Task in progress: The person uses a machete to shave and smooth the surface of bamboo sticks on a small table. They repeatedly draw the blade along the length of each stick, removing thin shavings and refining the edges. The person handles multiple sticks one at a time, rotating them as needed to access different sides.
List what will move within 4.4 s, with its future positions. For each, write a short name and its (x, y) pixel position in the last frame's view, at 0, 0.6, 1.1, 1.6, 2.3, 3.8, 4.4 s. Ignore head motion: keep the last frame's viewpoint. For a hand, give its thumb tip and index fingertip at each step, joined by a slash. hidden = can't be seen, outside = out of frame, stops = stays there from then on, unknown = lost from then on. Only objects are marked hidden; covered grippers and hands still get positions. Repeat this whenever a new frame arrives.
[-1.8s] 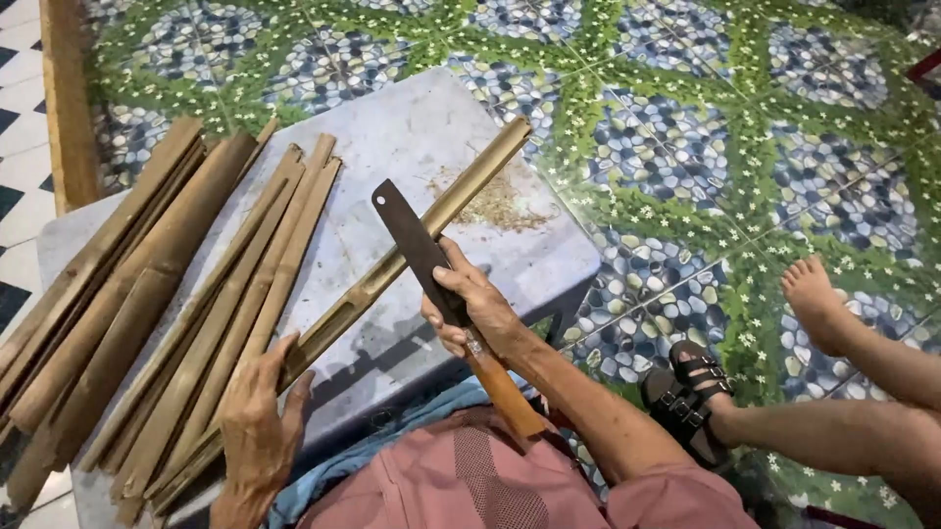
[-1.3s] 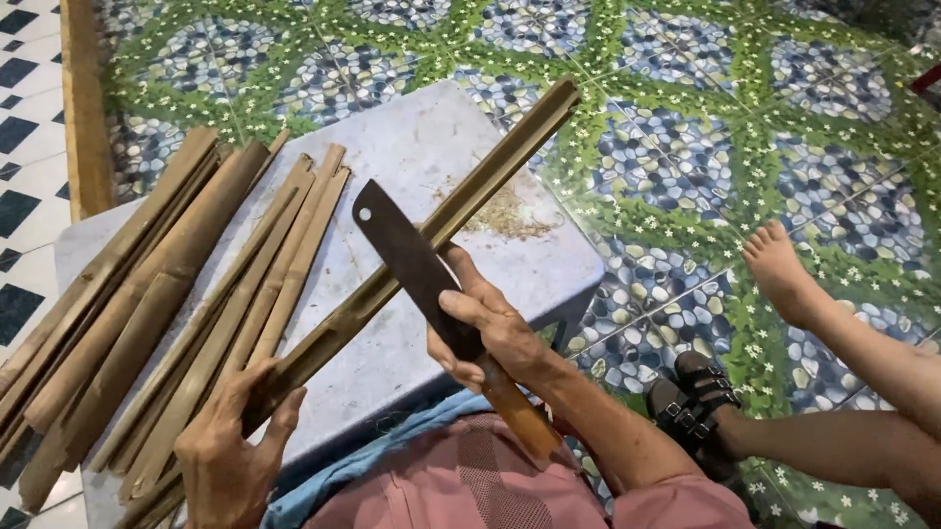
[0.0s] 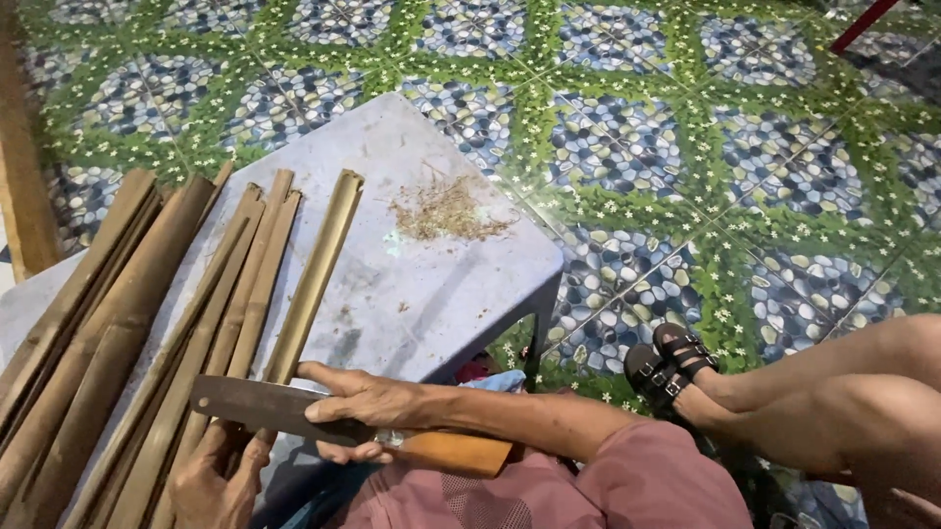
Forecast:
machete with wooden handle: (347, 423) (358, 413) (396, 346) (361, 409) (376, 394) (375, 397) (369, 415)
split bamboo strip: (273, 389) (279, 393) (264, 426) (272, 415) (280, 424) (274, 427) (270, 431)
left hand: (266, 430)/(252, 411) (275, 431)/(262, 422) (269, 446)/(255, 435) (280, 437)/(262, 420) (297, 445)/(270, 420) (282, 446)/(260, 425) (283, 450)/(259, 424)
right hand: (309, 415)/(291, 367) (326, 408)/(299, 369) (358, 318)/(340, 285) (312, 389)/(309, 347) (335, 376)/(324, 339) (335, 389)/(320, 344) (324, 407)/(312, 398)

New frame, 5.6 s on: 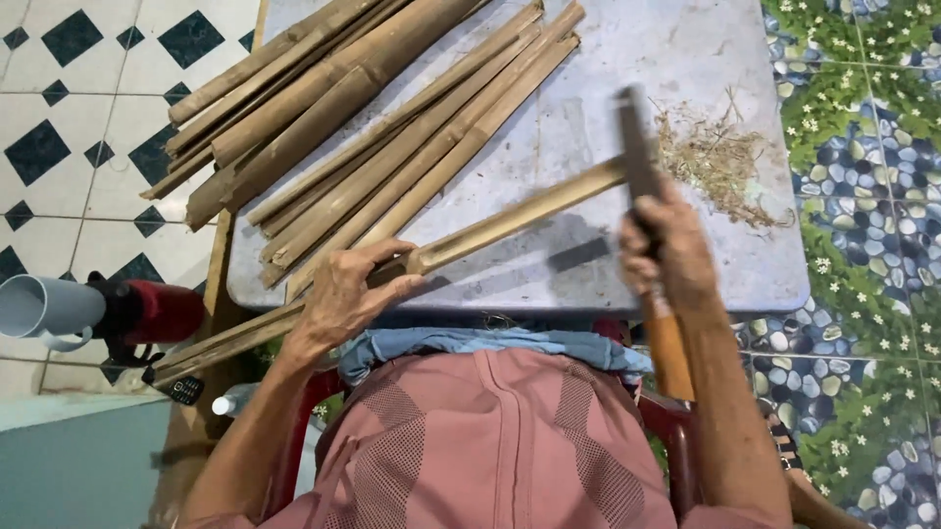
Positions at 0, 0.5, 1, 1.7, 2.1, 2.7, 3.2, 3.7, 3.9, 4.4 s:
machete with wooden handle: (653, 247) (580, 283) (565, 281) (590, 271) (621, 279) (732, 243) (592, 281) (573, 304) (536, 319) (637, 262)
split bamboo strip: (412, 264) (421, 252) (427, 259) (426, 262) (425, 277) (364, 291) (417, 258) (422, 253) stops
left hand: (416, 281)/(413, 256) (425, 272)/(413, 246) (428, 269)/(417, 253) (435, 281)/(424, 254) (438, 288)/(428, 270) (383, 302)/(381, 293) (439, 260)/(427, 253) (439, 262)/(425, 247) (435, 260)/(435, 249) (430, 257)/(429, 248)
right hand: (644, 201)/(644, 156) (563, 235)/(562, 188) (547, 245)/(540, 194) (578, 234)/(573, 183) (609, 226)/(595, 196) (735, 180)/(722, 165) (574, 237)/(565, 219) (554, 252)/(550, 214) (508, 276)/(505, 224) (637, 215)/(631, 175)

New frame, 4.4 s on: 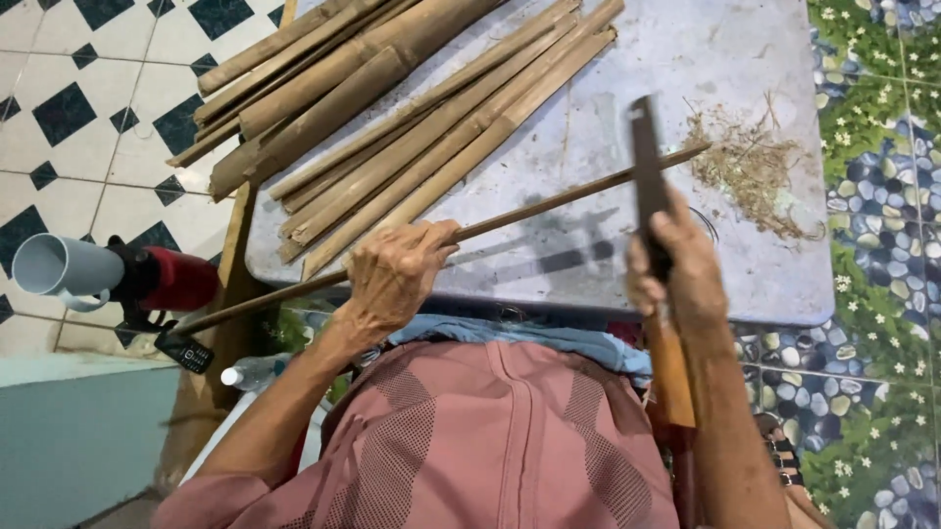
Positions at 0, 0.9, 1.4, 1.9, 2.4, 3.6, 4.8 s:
machete with wooden handle: (660, 264) (604, 280) (657, 267) (600, 291) (639, 282) (628, 272) (597, 277)
split bamboo strip: (448, 238) (432, 248) (434, 252) (456, 245) (453, 241) (487, 248) (478, 246)
left hand: (452, 245)/(451, 235) (439, 264)/(442, 232) (447, 268)/(456, 222) (446, 264)/(467, 234) (437, 253)/(464, 250) (470, 272)/(476, 263) (459, 266)/(464, 259)
right hand: (665, 217)/(662, 176) (595, 242)/(596, 186) (659, 225)/(666, 168) (591, 252)/(592, 208) (629, 241)/(623, 188) (621, 235)/(619, 184) (589, 245)/(592, 185)

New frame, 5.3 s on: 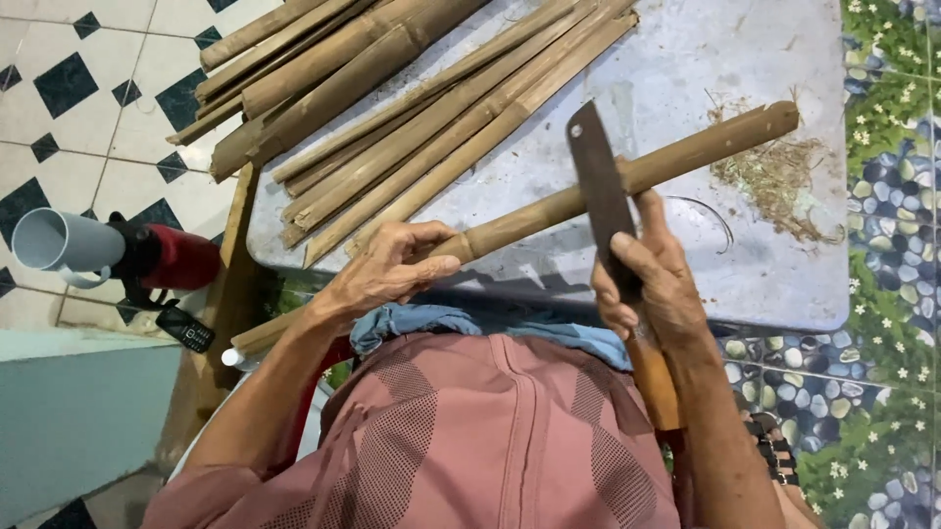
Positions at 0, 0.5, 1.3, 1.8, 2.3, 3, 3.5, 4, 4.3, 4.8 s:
machete with wooden handle: (625, 269) (716, 252) (583, 297) (563, 310) (591, 292) (615, 281) stops
split bamboo strip: (482, 240) (450, 254) (503, 223) (489, 239) (483, 239) (470, 234) stops
left hand: (462, 261)/(469, 253) (430, 275)/(439, 269) (470, 240)/(488, 210) (467, 252)/(474, 238) (457, 248)/(472, 238) (448, 240)/(471, 231) (448, 243)/(466, 231) stops
right hand: (618, 239)/(628, 176) (719, 213)/(721, 161) (573, 251)/(578, 200) (542, 268)/(533, 239) (576, 248)/(560, 230) (608, 233)/(597, 219) (605, 236)/(591, 214) (606, 235)/(592, 210) stops

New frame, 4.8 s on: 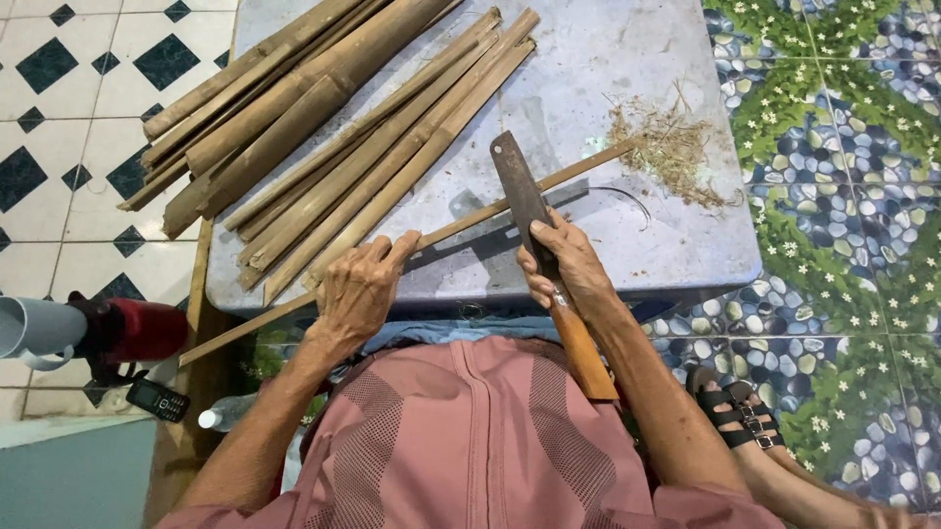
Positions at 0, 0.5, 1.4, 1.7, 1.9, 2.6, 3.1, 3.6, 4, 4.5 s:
machete with wooden handle: (550, 266) (550, 266) (550, 267) (550, 267) (550, 267) (550, 267) (549, 268) (525, 282) (533, 276) (534, 265)
split bamboo strip: (416, 244) (415, 244) (410, 245) (411, 245) (411, 245) (408, 246) (411, 244) (424, 230) (423, 229) (437, 234)
left hand: (398, 256)/(407, 249) (398, 257)/(409, 248) (395, 257)/(409, 247) (397, 257)/(405, 246) (395, 257)/(407, 246) (393, 258)/(405, 250) (393, 256)/(409, 245) (394, 257)/(410, 232) (394, 253)/(406, 239) (412, 258)/(427, 235)
right hand: (533, 225)/(518, 203) (532, 224)/(517, 207) (530, 223)/(516, 213) (529, 225)/(515, 214) (530, 224)/(515, 211) (530, 224)/(515, 212) (531, 222)/(515, 210) (505, 250)/(503, 196) (514, 240)/(515, 182) (526, 230)/(536, 170)

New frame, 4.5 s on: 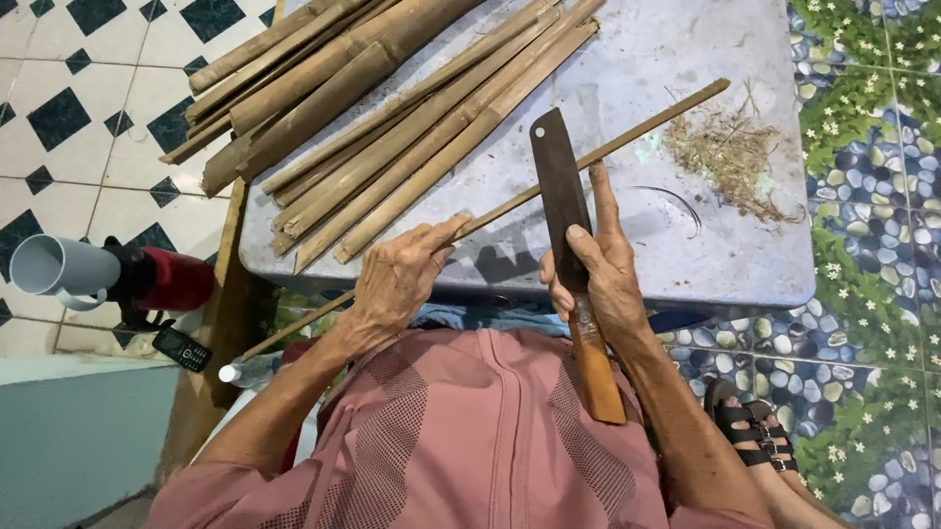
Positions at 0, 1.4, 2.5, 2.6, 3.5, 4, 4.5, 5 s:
machete with wooden handle: (576, 266) (530, 306) (590, 276) (571, 286) (605, 271) (628, 260) (585, 272) (570, 276)
split bamboo strip: (478, 223) (468, 236) (457, 239) (461, 237) (454, 241) (436, 239) (450, 209) (471, 219)
left hand: (449, 245)/(466, 222) (455, 261)/(456, 244) (455, 250)/(453, 242) (451, 252)/(454, 230) (439, 257)/(439, 248) (427, 252)/(425, 244) (441, 232)/(440, 217) (458, 232)/(459, 224)
right hand: (573, 229)/(591, 166) (510, 278)/(504, 214) (578, 236)/(571, 190) (554, 246)/(553, 200) (595, 228)/(593, 181) (617, 216)/(612, 167) (576, 223)/(559, 193) (553, 231)/(546, 187)

